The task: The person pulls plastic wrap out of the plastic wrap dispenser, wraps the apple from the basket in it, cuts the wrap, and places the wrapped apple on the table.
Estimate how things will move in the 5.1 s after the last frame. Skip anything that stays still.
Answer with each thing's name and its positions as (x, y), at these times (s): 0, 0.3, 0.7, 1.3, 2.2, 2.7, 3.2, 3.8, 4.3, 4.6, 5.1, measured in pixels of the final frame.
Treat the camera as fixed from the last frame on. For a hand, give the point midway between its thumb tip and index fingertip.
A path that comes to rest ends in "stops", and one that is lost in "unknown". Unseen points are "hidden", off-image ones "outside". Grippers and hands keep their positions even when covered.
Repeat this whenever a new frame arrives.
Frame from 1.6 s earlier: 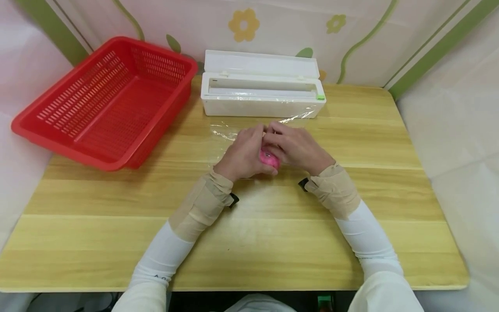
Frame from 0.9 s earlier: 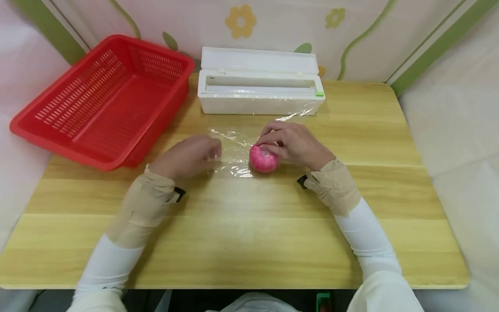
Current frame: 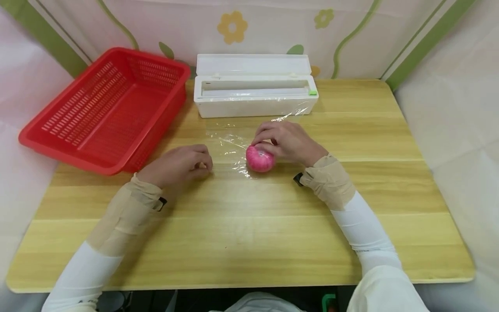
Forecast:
clear plastic wrap sheet: (243, 140) (244, 138) (248, 129) (258, 124) (259, 122) (259, 123) (259, 123) (260, 121) (260, 120) (262, 123) (262, 125)
left hand: (207, 176) (207, 167) (218, 157) (247, 148) (272, 148) (269, 148) (271, 144) (266, 142) (268, 141) (266, 144) (261, 152)
right hand: (255, 148) (255, 148) (255, 147) (254, 148) (260, 147) (261, 146) (260, 145) (258, 143) (263, 134) (274, 147) (277, 152)

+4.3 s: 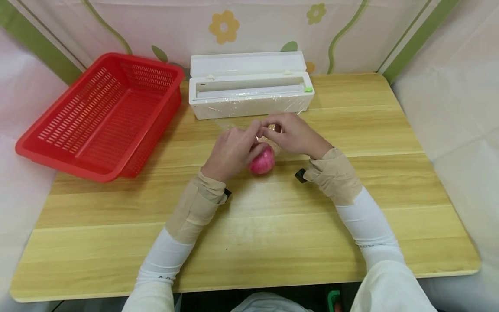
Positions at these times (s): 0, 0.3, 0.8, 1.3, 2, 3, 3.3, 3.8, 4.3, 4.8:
pink apple: (261, 160) (262, 161) (262, 161) (262, 160) (261, 156) (260, 150) (259, 149) (257, 144) stops
left hand: (263, 140) (262, 143) (257, 151) (256, 157) (254, 155) (255, 155) (254, 153) (256, 147) stops
right hand: (258, 133) (269, 145) (273, 151) (272, 148) (266, 144) (265, 138) (266, 136) (263, 144) stops

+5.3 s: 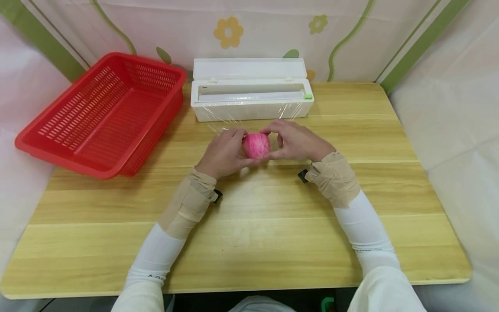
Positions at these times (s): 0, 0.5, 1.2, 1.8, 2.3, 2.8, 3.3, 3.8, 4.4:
pink apple: (256, 146) (254, 141) (253, 137) (252, 135) (251, 132) (251, 129) (250, 125) stops
left hand: (254, 150) (253, 145) (250, 135) (244, 140) (243, 135) (243, 134) (241, 131) (240, 131) (238, 124)
right hand: (262, 147) (260, 136) (257, 135) (257, 131) (260, 126) (260, 127) (261, 131) (264, 127) (265, 125)

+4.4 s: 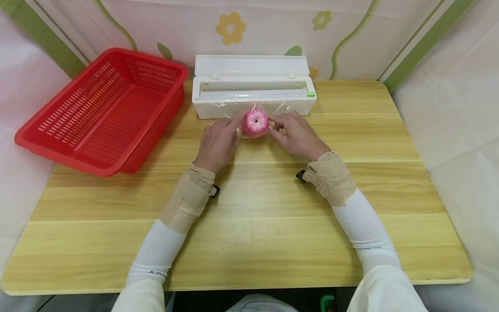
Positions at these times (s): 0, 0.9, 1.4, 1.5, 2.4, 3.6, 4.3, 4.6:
left hand: (240, 122) (239, 123) (239, 122) (238, 122) (233, 130) (235, 125) (241, 125) (239, 124)
right hand: (267, 123) (267, 122) (269, 123) (269, 123) (273, 127) (265, 117) (263, 114) (264, 112)

